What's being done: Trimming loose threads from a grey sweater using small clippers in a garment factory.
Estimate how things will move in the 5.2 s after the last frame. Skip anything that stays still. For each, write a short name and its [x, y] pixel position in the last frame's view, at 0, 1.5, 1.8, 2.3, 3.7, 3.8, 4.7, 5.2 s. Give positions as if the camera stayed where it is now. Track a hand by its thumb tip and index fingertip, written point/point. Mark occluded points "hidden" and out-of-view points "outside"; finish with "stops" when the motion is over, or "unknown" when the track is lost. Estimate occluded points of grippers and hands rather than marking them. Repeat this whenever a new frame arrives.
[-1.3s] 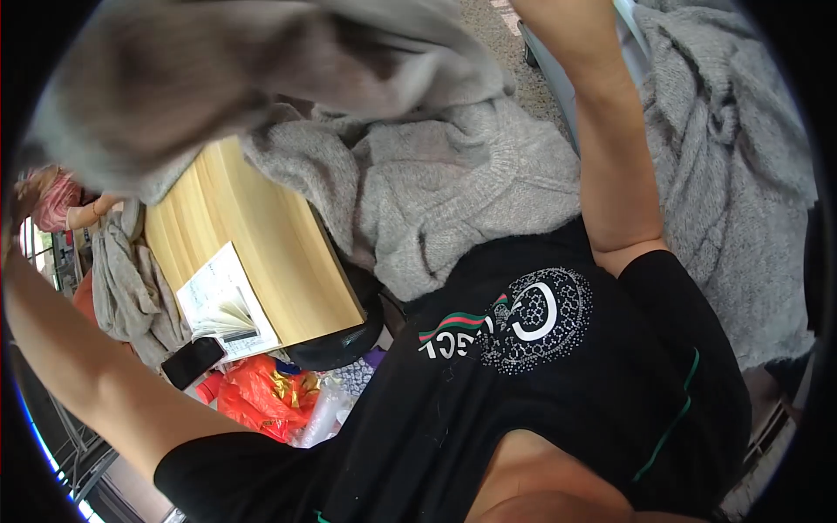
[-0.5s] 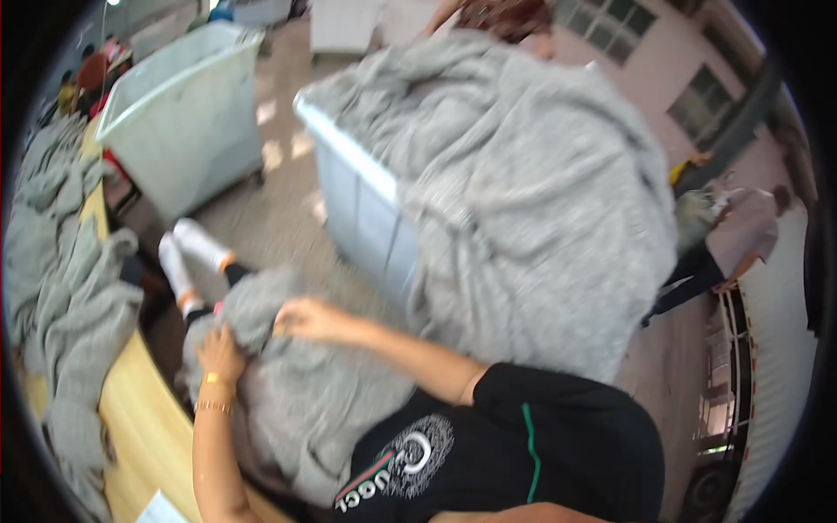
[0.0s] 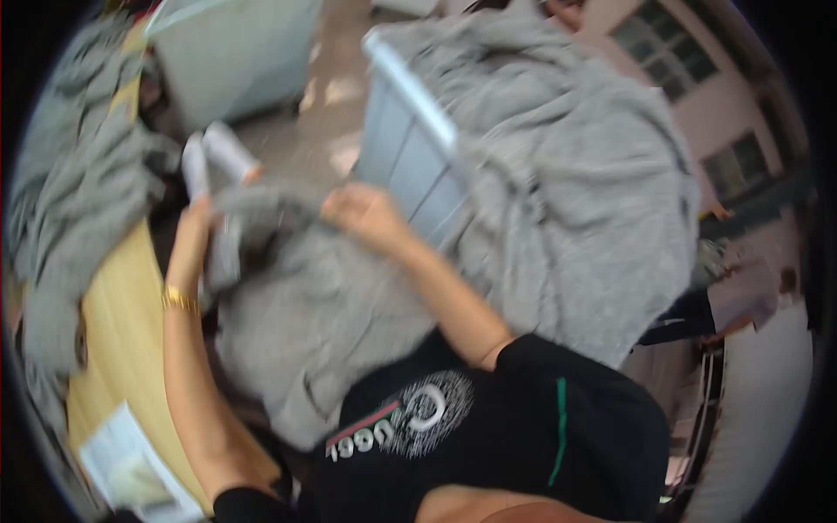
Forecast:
grey knit sweater: [262, 235] [284, 315] [283, 308] [296, 306] [291, 276] [294, 279] [291, 282] [298, 286]
small black thread clippers: hidden [340, 261] [332, 263] [334, 266] [351, 229] [349, 231] [340, 238] [330, 244]
left hand: [220, 202]/[226, 202] [305, 333]/[285, 299] [297, 334]/[278, 311] [304, 312]/[288, 297] [299, 266]/[283, 261] [299, 271]/[284, 266] [277, 246]/[279, 245] [292, 249]/[291, 247]
right hand: [335, 207]/[333, 201] [331, 286]/[315, 275] [327, 290]/[302, 264] [332, 289]/[305, 260] [331, 241]/[321, 223] [331, 246]/[321, 229] [331, 259]/[321, 241] [321, 256]/[314, 256]

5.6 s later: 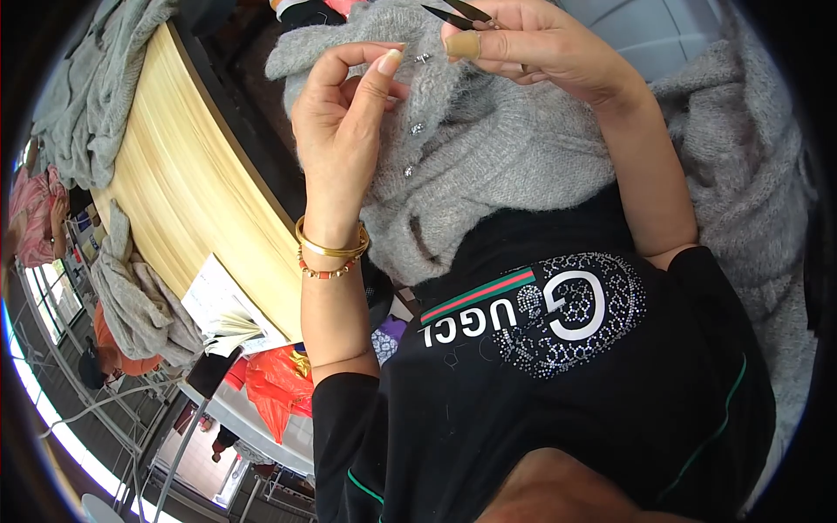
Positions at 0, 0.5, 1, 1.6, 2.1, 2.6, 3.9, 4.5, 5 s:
grey knit sweater: [412, 105] [343, 63] [353, 48] [386, 96] [391, 111] [388, 116] [392, 124] [405, 123] [392, 90]
small black thread clippers: [468, 17] [435, 8] [468, 32] [453, 37] [431, 48] [437, 49] [439, 61] [454, 60] [490, 10]
left hand: [391, 59]/[393, 52] [413, 64]/[414, 59] [420, 63]/[419, 50] [333, 47]/[339, 37] [351, 42]/[352, 35] [353, 46]/[349, 36] [372, 49]/[377, 39] [383, 50]/[387, 41] [184, 80]/[187, 72]
right hand: [453, 40]/[444, 57] [430, 34]/[425, 50] [439, 53]/[431, 55] [453, 50]/[412, 22] [444, 63]/[418, 28] [456, 73]/[415, 33] [459, 75]/[421, 49] [468, 85]/[434, 57] outside

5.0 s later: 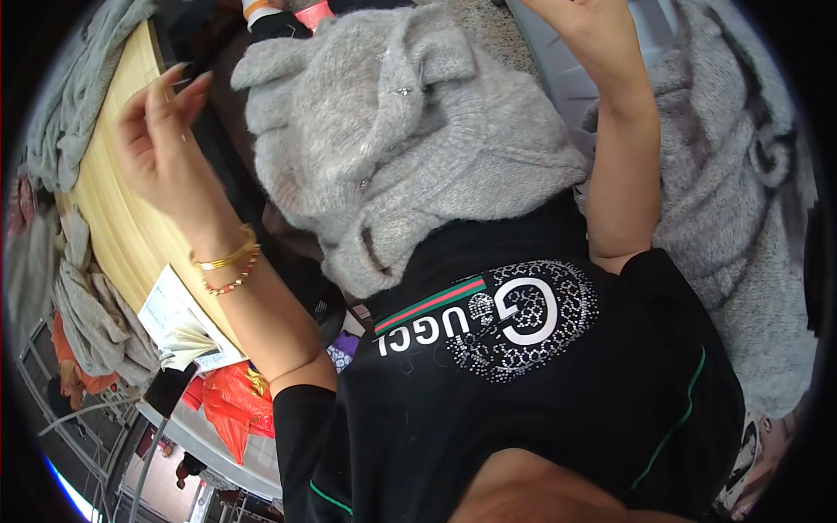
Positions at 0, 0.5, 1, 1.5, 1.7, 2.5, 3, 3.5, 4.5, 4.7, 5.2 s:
grey knit sweater: [353, 111] [374, 102] [340, 75] [314, 85] [312, 91] [316, 108] [347, 119] [366, 126] [342, 86] stops
small black thread clippers: [449, 39] [474, 12] [455, 43] [461, 11] [471, 7] [482, 19] [451, 6] [448, 37] outside outside outside
left hand: [165, 87]/[167, 78] [364, 57]/[358, 40] [410, 82]/[407, 72] [397, 44]/[393, 38] [394, 37]/[390, 30] [406, 48]/[406, 45] [369, 8]/[379, 9] [393, 18]/[401, 20] [309, 203]/[291, 149] [311, 211]/[294, 159] [309, 198]/[297, 154]
right hand: outside [451, 21]/[446, 12] [437, 55]/[433, 42] [436, 29]/[429, 20] [451, 21]/[443, 14] [462, 32]/[450, 20] [448, 27]/[427, 1] [442, 49]/[429, 28] [511, 1]/outside [520, 4]/outside [514, 7]/outside

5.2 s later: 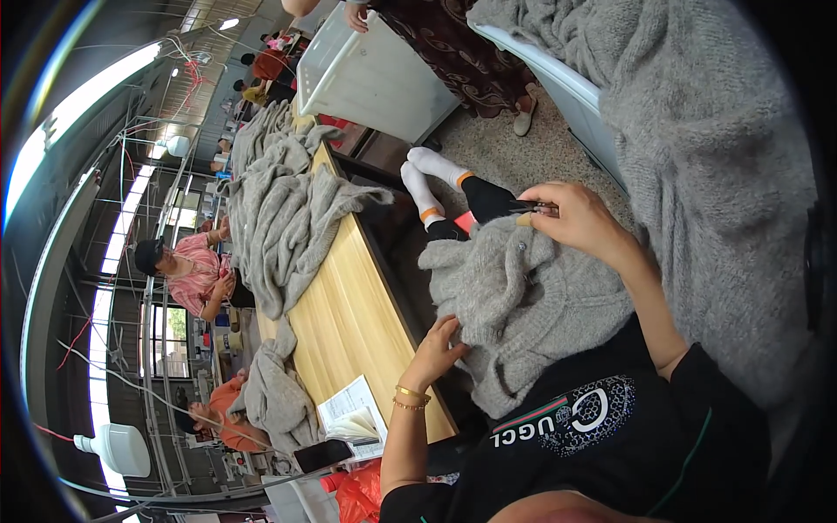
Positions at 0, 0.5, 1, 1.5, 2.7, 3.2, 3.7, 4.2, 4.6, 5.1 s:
grey knit sweater: [481, 277] [481, 277] [482, 277] [480, 270] [500, 271] [495, 265] [492, 171] [487, 216] [527, 221] [289, 245]
small black thread clippers: [534, 207] [535, 209] [531, 212] [523, 221] [486, 243] [453, 255] hidden hidden hidden [498, 166]
right hand: [531, 219]/[529, 197] [533, 222]/[529, 200] [528, 223]/[524, 203] [515, 241]/[504, 218] [481, 256]/[489, 262] [443, 268]/[447, 266] [380, 126]/[356, 121] [419, 121]/[419, 113] [413, 223]/[405, 205] [473, 181]/[453, 157]

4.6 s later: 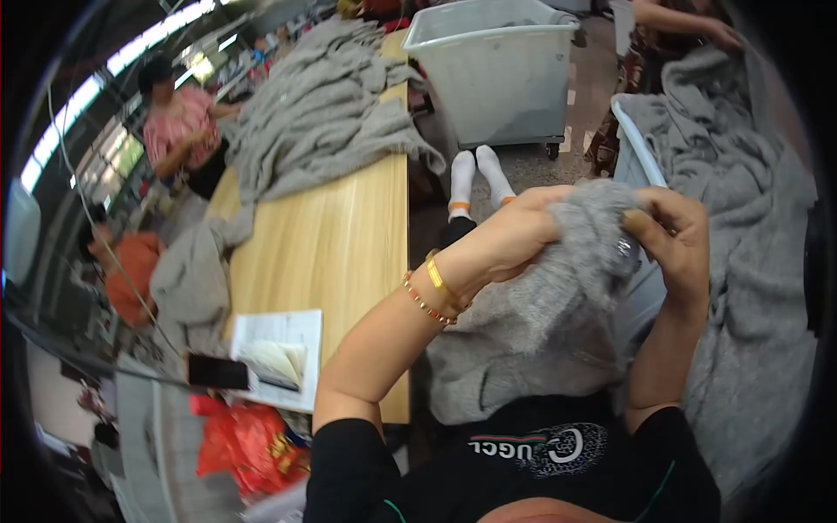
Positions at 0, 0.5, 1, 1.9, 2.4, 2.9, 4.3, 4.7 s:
grey knit sweater: [569, 268] [322, 143] [311, 164] stops
small black thread clippers: hidden [640, 215] [754, 227] hidden [785, 402] [783, 386] hidden [690, 249]
left hand: [579, 227]/[604, 196] [183, 69]/[171, 68] [303, 30]/outside [122, 389]/[99, 347] [139, 425]/[90, 382] [167, 451]/[138, 430] unknown
right hand: [624, 208]/[611, 191] [620, 212]/[617, 186] [749, 207]/[725, 172] unknown

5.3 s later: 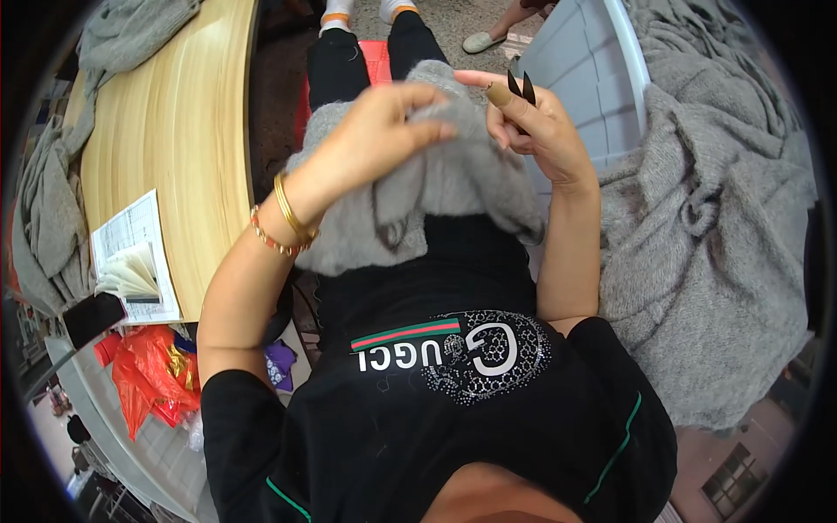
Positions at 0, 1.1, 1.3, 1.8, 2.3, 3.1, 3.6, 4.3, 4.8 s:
grey knit sweater: [418, 183] [395, 111] [409, 102] [398, 147] [392, 157] [366, 145] [352, 153] [355, 158] [370, 149]
small black thread clippers: [522, 94] hidden hidden hidden [406, 92] [471, 153] [391, 113] [383, 89] [388, 61]
left hand: [447, 136]/[448, 117] [375, 150]/[405, 123] [383, 134]/[383, 106] [370, 125]/[351, 112] [336, 159]/[337, 137] [276, 118]/[267, 104] [289, 121]/[278, 95] [292, 115]/[299, 89] [303, 109]/[302, 84]

